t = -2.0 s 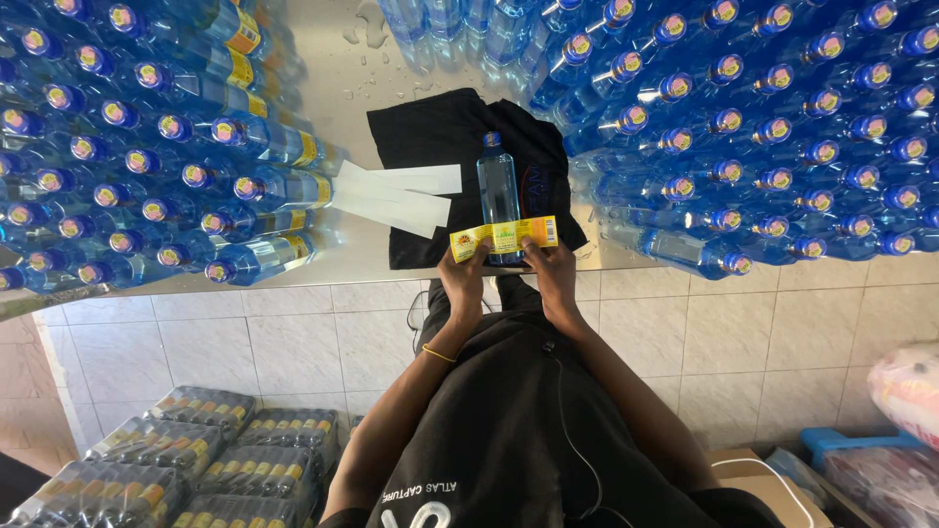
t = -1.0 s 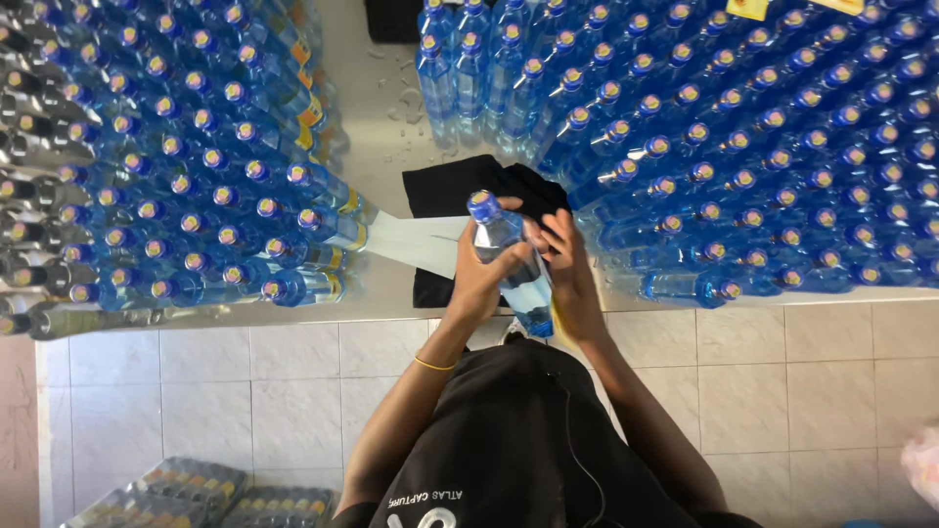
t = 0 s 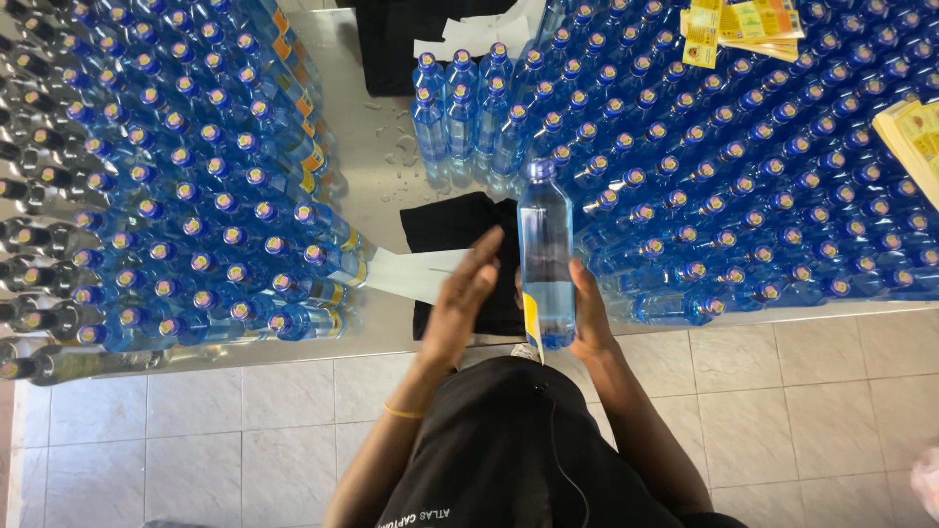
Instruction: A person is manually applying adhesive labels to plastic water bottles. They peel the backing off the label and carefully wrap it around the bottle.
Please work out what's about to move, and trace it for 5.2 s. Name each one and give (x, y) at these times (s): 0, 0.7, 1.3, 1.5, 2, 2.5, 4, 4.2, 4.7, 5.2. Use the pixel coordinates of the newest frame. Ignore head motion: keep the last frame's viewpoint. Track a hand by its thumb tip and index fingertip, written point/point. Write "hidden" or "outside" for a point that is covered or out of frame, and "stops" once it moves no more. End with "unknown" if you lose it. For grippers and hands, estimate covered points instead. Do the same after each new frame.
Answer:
blue plastic water bottle: (546, 257) (522, 241) (426, 280) (365, 308) hidden hidden hidden (344, 300) stops
yellow adhesive label: (534, 318) (506, 296) (415, 307) hidden hidden hidden hidden hidden hidden hidden
yellow adhesive label: hidden hidden hidden hidden hidden outside (584, 248) (550, 267) (541, 271) (556, 288)
white label backing strip: hidden hidden hidden hidden hidden hidden (581, 249) (549, 267) (540, 272) (555, 289)
left hand: (493, 274)/(501, 237) (514, 309)/(486, 262) (421, 369)/(396, 325) (403, 382)/(390, 361) (468, 333)/(471, 320) (592, 246)/(589, 198) (519, 246)/(530, 233) (499, 255)/(501, 252) (520, 277)/(523, 273) (540, 284)/(544, 283)
right hand: (572, 265)/(529, 263) (519, 271)/(528, 233) (419, 318)/(438, 270) (367, 337)/(379, 300) (491, 285)/(501, 261) outside (628, 274)/(625, 269) (583, 286)/(582, 277) (526, 296)/(538, 258) (544, 302)/(549, 273)

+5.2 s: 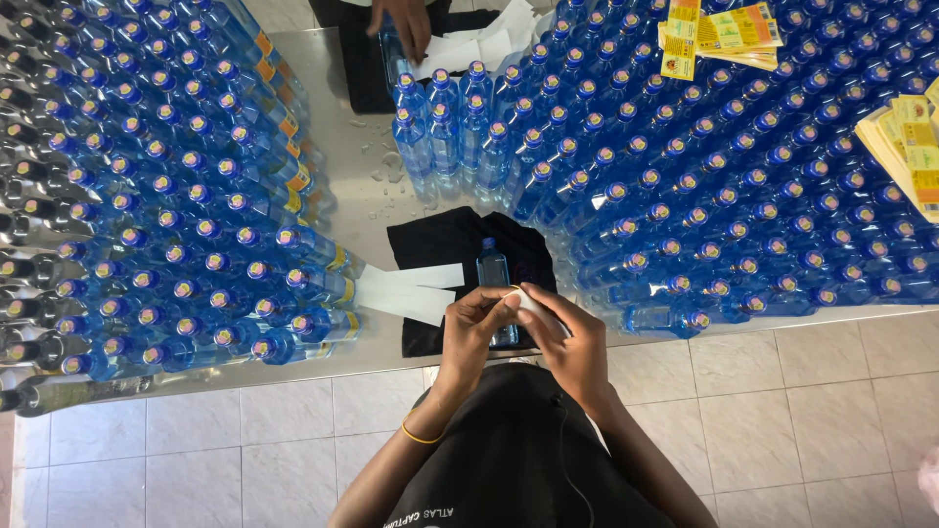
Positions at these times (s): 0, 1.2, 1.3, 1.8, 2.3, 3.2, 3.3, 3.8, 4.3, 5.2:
yellow adhesive label: (534, 308) (529, 333) (541, 334) (534, 298) (537, 316) (508, 284) (499, 284) (489, 294) (498, 321) (501, 323)
white label backing strip: (534, 308) (525, 322) (535, 324) (535, 298) (530, 314) (511, 288) (500, 289) (406, 293) stops
left hand: (518, 305)/(522, 303) (510, 305)/(498, 273) (522, 312)/(510, 277) (533, 355)/(531, 318) (509, 311)/(518, 307) (518, 333)/(495, 290) (505, 321)/(490, 290) (465, 304)/(462, 300) (482, 329)/(474, 338) (485, 329)/(477, 342)
right hand: (521, 322)/(526, 293) (583, 327)/(581, 303) (557, 331)/(556, 311) (561, 310)/(561, 305) (530, 321)/(525, 310) (518, 294)/(513, 289) (498, 300)/(496, 285) (530, 324)/(511, 325) (520, 331)/(529, 329) (520, 333)/(526, 332)

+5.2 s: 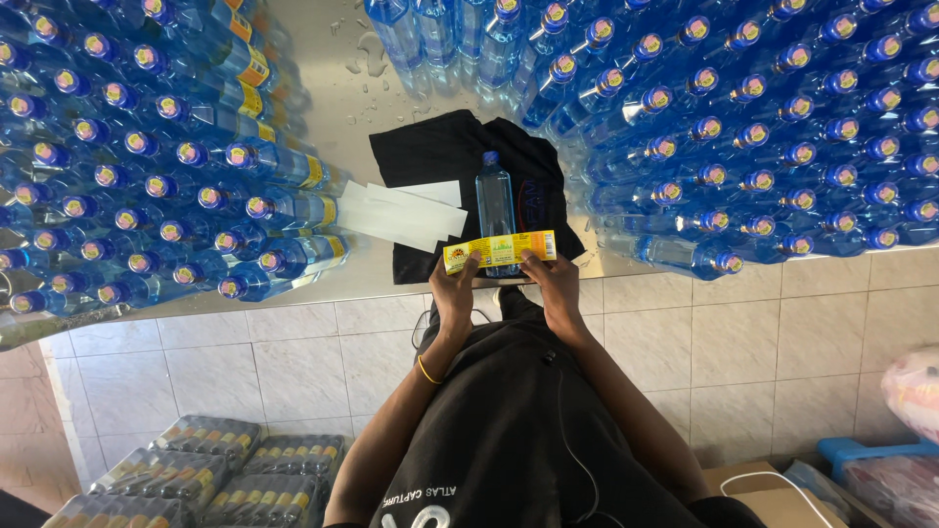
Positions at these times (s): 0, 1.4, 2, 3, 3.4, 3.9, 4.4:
blue plastic water bottle: (497, 213) (474, 250) (471, 230) (497, 206) (456, 213) (367, 180) (256, 103)
yellow adhesive label: (500, 251) (506, 303) (507, 282) (485, 279) (436, 272) hidden hidden
left hand: (483, 258)/(474, 270) (416, 287)/(443, 220) (484, 207)/(453, 182) (475, 280)/(465, 222) (445, 283)/(420, 234) (379, 314)/(369, 292) (394, 301)/(388, 280)
right hand: (521, 260)/(527, 257) (530, 331)/(529, 270) (484, 291)/(522, 225) (502, 251)/(498, 210) (446, 253)/(454, 205) (343, 212)/(371, 165) (276, 145)/(241, 85)

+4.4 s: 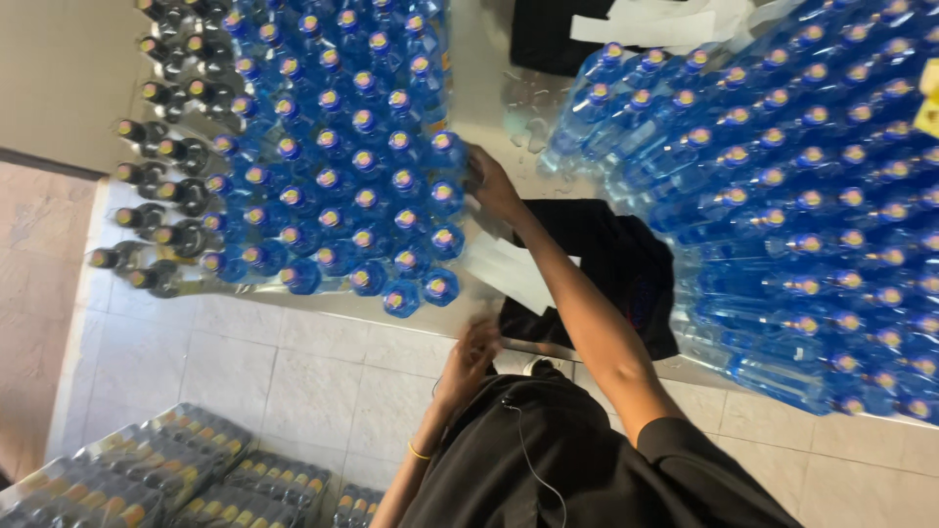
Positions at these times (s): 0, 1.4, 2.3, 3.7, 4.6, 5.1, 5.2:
blue plastic water bottle: hidden (655, 157) (688, 323) stops
yellow adhesive label: hidden outside (657, 303) (703, 319) (685, 337) (678, 337) (678, 336)
white label backing strip: hidden outside (657, 303) (703, 319) (685, 337) (678, 337) (678, 336)
left hand: (501, 349)/(496, 328) (592, 140)/(552, 109) (598, 263)/(615, 261) (664, 374)/(655, 333) (674, 349)/(664, 328) (667, 332)/(670, 331) (668, 332)/(669, 332)
right hand: (450, 189)/(446, 137) outside (683, 349)/(681, 332) (757, 323)/(788, 308) (668, 356)/(703, 325) (667, 354)/(671, 314) (670, 351)/(673, 312)

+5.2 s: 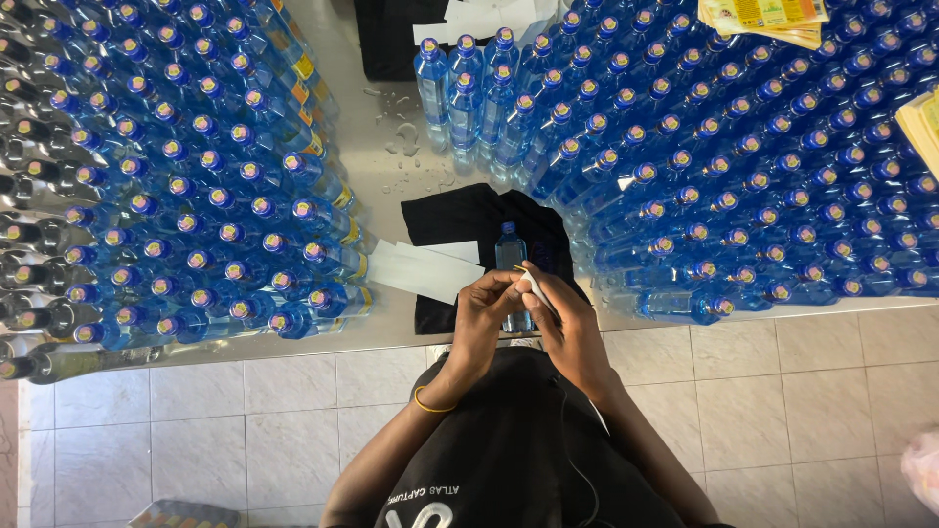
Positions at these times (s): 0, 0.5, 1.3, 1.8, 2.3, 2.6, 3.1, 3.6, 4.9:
yellow adhesive label: (536, 289) (532, 290) (554, 321) (549, 291) (512, 296) (523, 318) (532, 284) (529, 299) (497, 305)
white label backing strip: (536, 289) (532, 291) (547, 314) (546, 291) (511, 295) (520, 318) (529, 286) (523, 307) (416, 265)
left hand: (529, 288)/(533, 288) (534, 296)/(536, 298) (543, 311)/(547, 306) (525, 304)/(531, 300) (486, 275)/(491, 274) (532, 294)/(531, 286) (516, 318)/(522, 305) (523, 298)/(534, 295) (477, 306)/(481, 305)
right hand: (529, 304)/(523, 268) (538, 311)/(527, 281) (556, 310)/(546, 299) (577, 298)/(569, 299) (599, 311)/(591, 304) (543, 297)/(542, 288) (555, 289)/(552, 291) (535, 306)/(531, 297) (581, 319)/(573, 290)

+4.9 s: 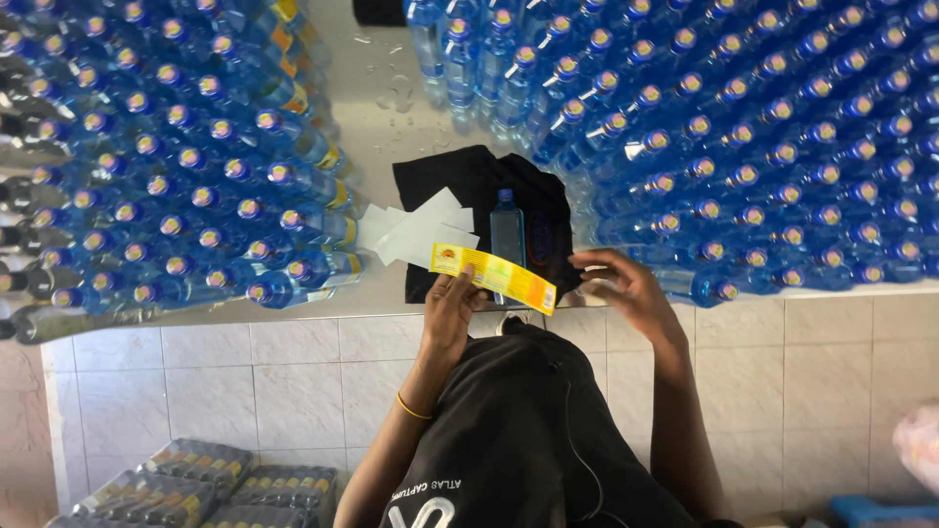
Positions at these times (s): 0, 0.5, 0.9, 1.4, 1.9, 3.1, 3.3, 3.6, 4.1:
blue plastic water bottle: (508, 243) (508, 243) (508, 243) (508, 243) (508, 243) (486, 262) (463, 245) (465, 246) (519, 237)
yellow adhesive label: (493, 276) (512, 279) (512, 284) (512, 284) (513, 282) (514, 320) (498, 284) (499, 286) (520, 298)
left hand: (472, 277)/(477, 275) (497, 291)/(495, 296) (499, 292)/(494, 301) (498, 292)/(492, 302) (505, 290)/(496, 298) (505, 244)/(483, 209) (470, 208)/(446, 196) (459, 209)/(444, 194) (505, 291)/(486, 233)
right hand: (580, 296)/(574, 265) (542, 285)/(543, 284) (540, 288)/(543, 288) (541, 287)/(543, 288) (533, 287)/(542, 287) (521, 269)/(524, 230) (488, 299)/(507, 251) (500, 310)/(506, 251) (539, 240)/(513, 231)

